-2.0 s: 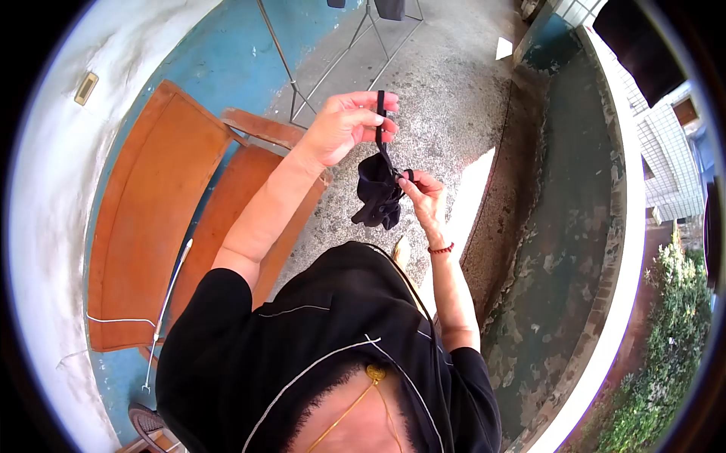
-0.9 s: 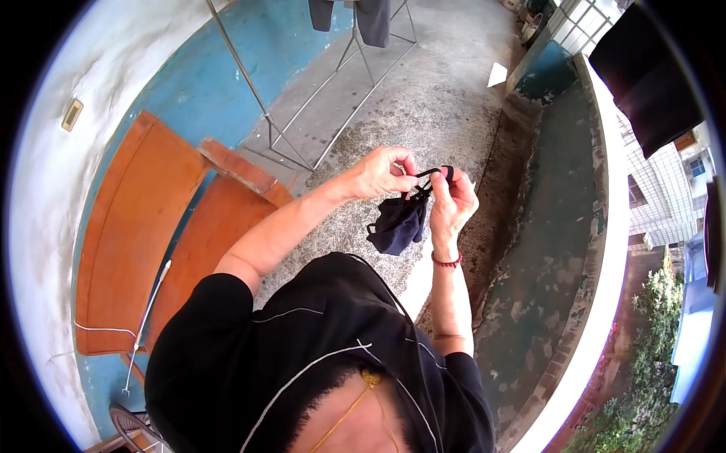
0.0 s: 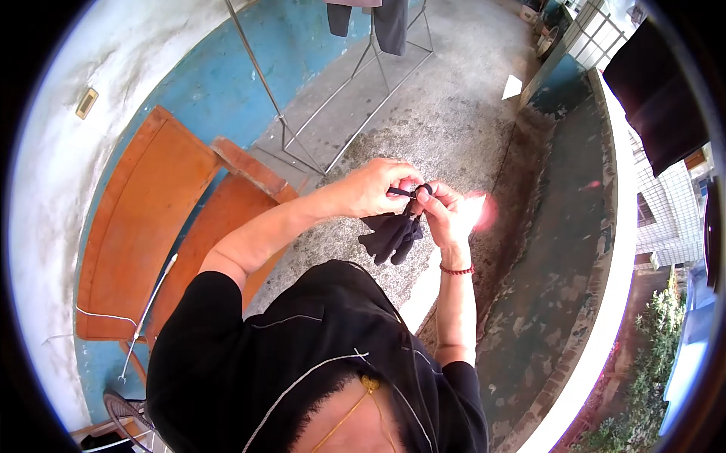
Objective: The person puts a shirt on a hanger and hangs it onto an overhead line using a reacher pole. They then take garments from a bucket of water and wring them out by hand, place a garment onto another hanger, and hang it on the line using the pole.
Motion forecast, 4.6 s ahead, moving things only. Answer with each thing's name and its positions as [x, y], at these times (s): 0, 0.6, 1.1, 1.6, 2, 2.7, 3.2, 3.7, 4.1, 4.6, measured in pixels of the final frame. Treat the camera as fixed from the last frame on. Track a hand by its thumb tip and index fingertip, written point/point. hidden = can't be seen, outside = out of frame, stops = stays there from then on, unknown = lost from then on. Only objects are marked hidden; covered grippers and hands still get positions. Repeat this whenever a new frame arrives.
black garment with thin straps: [392, 237] [410, 245] [445, 257] [444, 258] [438, 237] [451, 236] [440, 242] [426, 238] [415, 230] [417, 220]
left hand: [408, 200]/[417, 187] [437, 218]/[434, 209] [482, 216]/[485, 206] [497, 201]/[502, 193] [482, 195]/[482, 194] [482, 189]/[485, 189] [472, 200]/[474, 197] [460, 190]/[456, 190] [443, 189]/[454, 178] [455, 182]/[460, 175]
right hand: [423, 192]/[419, 193] [449, 208]/[445, 211] [501, 210]/[499, 217] [519, 195]/[520, 208] [506, 190]/[505, 194] [490, 199]/[490, 192] [478, 208]/[479, 205] [465, 198]/[460, 194] [463, 185]/[459, 177] [468, 174]/[468, 159]

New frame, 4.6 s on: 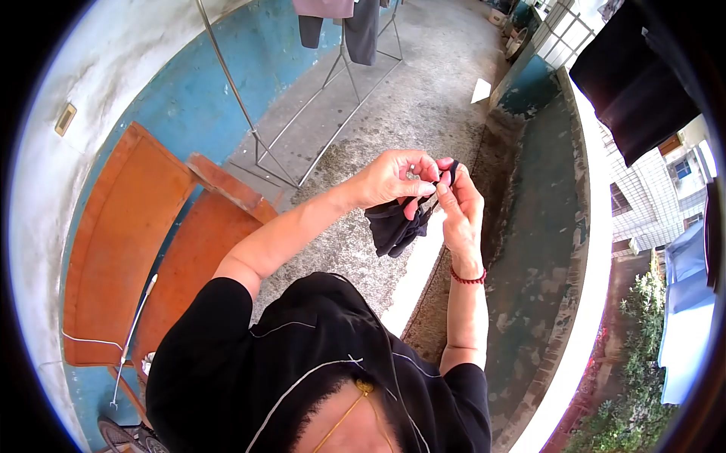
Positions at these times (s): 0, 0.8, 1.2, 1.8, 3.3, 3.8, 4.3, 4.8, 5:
black garment with thin straps: [396, 226] [395, 240] [398, 244] [388, 254] [383, 239] [373, 245] [373, 239] [373, 248] [373, 250]
left hand: [430, 188]/[434, 182] [436, 200]/[441, 185] [433, 202]/[432, 185] [425, 210]/[431, 197] [407, 198]/[414, 182] [397, 193]/[394, 185] [396, 201]/[394, 206] [397, 208]/[397, 214] [397, 213]/[397, 219]
right hand: [442, 181]/[441, 166] [455, 190]/[460, 184] [443, 197]/[444, 192] [429, 205]/[437, 208] [416, 202]/[421, 197] [409, 199]/[413, 203] [405, 209]/[410, 208] [406, 218]/[407, 214] [405, 219]/[406, 216]

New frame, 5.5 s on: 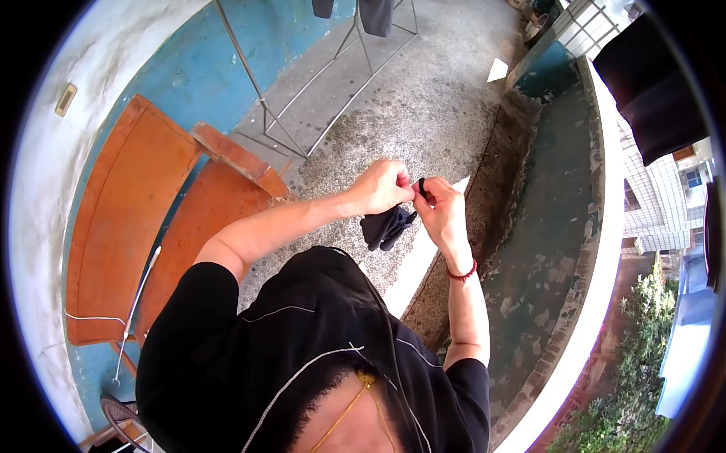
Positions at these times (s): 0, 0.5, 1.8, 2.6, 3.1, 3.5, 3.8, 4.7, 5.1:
black garment with thin straps: [386, 226] [388, 213] [396, 212] [390, 217] [395, 216] [398, 226] [403, 230] [417, 233] [414, 242]
left hand: [409, 191]/[403, 188] [415, 186]/[413, 189] [405, 170]/[409, 162] [401, 180]/[403, 170] [404, 183]/[405, 179] [406, 190]/[403, 182] [410, 196]/[409, 187] [436, 196]/[438, 183] [436, 201]/[438, 187]
right hand: [419, 192]/[420, 195] [424, 178]/[425, 178] [412, 182]/[410, 176] [407, 183]/[408, 176] [408, 192]/[409, 177] [414, 197]/[413, 189] [417, 203]/[418, 193] [436, 205]/[442, 196] [439, 212]/[443, 200]

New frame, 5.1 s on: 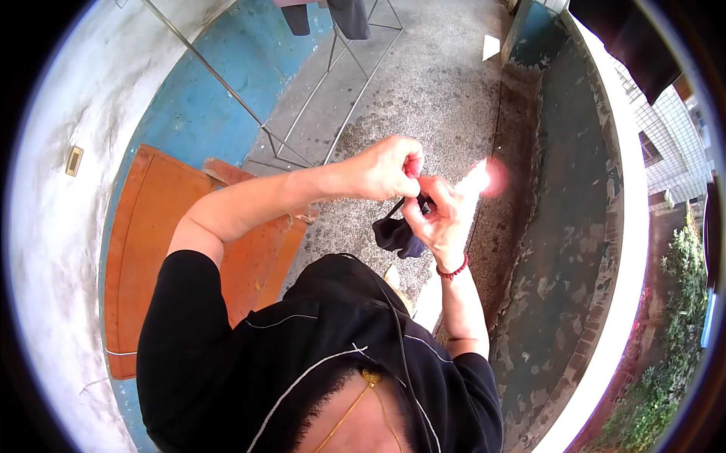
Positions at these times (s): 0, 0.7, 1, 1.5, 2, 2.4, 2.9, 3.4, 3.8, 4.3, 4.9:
black garment with thin straps: [397, 234] [396, 216] [394, 209] [379, 218] [356, 218] [356, 219] [356, 223] [344, 221] [360, 221] [374, 223] [411, 168]
left hand: [411, 188]/[412, 174] [410, 179]/[412, 174] [392, 175]/[397, 167] [394, 161]/[399, 156] [376, 164]/[381, 156] [374, 165]/[377, 156] [381, 176]/[382, 171] [369, 174]/[363, 175] [375, 184]/[376, 189] [411, 192]/[402, 185] [413, 97]/[417, 102]
right hand: [418, 198]/[418, 185] [433, 178]/[431, 163] [429, 188]/[433, 188] [411, 173]/[410, 166] [393, 166]/[395, 160] [386, 168]/[389, 159] [393, 174]/[391, 170] [381, 170]/[378, 173] [382, 182]/[381, 183] [413, 162]/[412, 163] [422, 173]/[434, 167]

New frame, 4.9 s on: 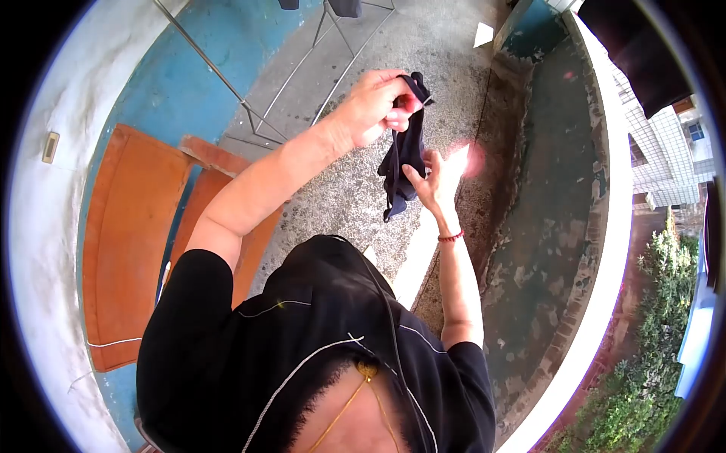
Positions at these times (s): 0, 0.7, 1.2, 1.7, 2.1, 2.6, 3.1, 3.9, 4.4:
black garment with thin straps: [403, 159] [392, 168] [333, 171] [295, 174] [249, 184] [252, 188] [270, 206] [301, 205] [320, 204]
left hand: [414, 87]/[419, 92] [405, 1]/[402, 9] [327, 26]/[312, 15] [222, 38]/[212, 38] [253, 51]/[252, 56] [229, 93]/[210, 101] [272, 143]/[278, 126] [314, 135]/[318, 127] [329, 142]/[334, 129]
right hand: [412, 163]/[424, 157] [433, 166]/[432, 177] [367, 172]/[354, 168] [357, 154]/[376, 165] [301, 95]/[293, 84] [286, 110]/[288, 106] [282, 129]/[285, 122] [324, 125]/[325, 123] [346, 135]/[342, 133]

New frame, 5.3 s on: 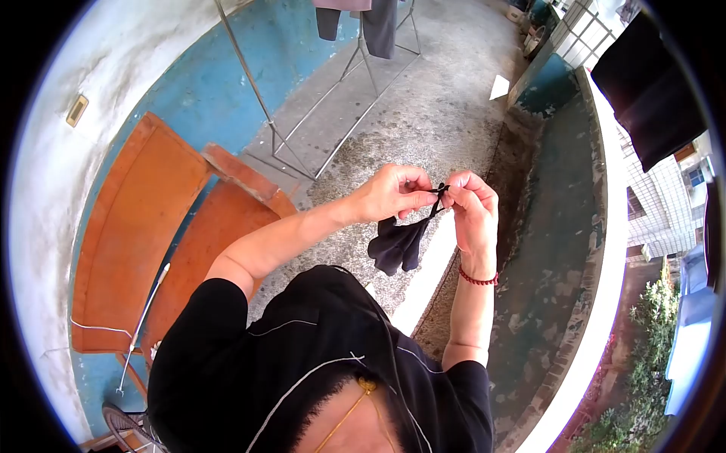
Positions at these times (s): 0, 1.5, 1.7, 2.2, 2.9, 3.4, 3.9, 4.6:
black garment with thin straps: [397, 245] [397, 247] [398, 243] [438, 215] [435, 112] [457, 54] [447, 34] [473, 20]
left hand: [432, 202]/[431, 199] [427, 208]/[431, 209] [422, 217]/[440, 206] [454, 119]/[465, 111] [350, 66]/[350, 63] [468, 53]/[458, 43] [462, 7]/[460, 5] [459, 24]/[455, 30]
right hand: [453, 189]/[452, 190] [448, 216]/[448, 207] [448, 214]/[443, 196] [449, 206]/[444, 205] [471, 68]/[467, 76] [469, 32]/[470, 29] [463, 13]/[468, 14] outside

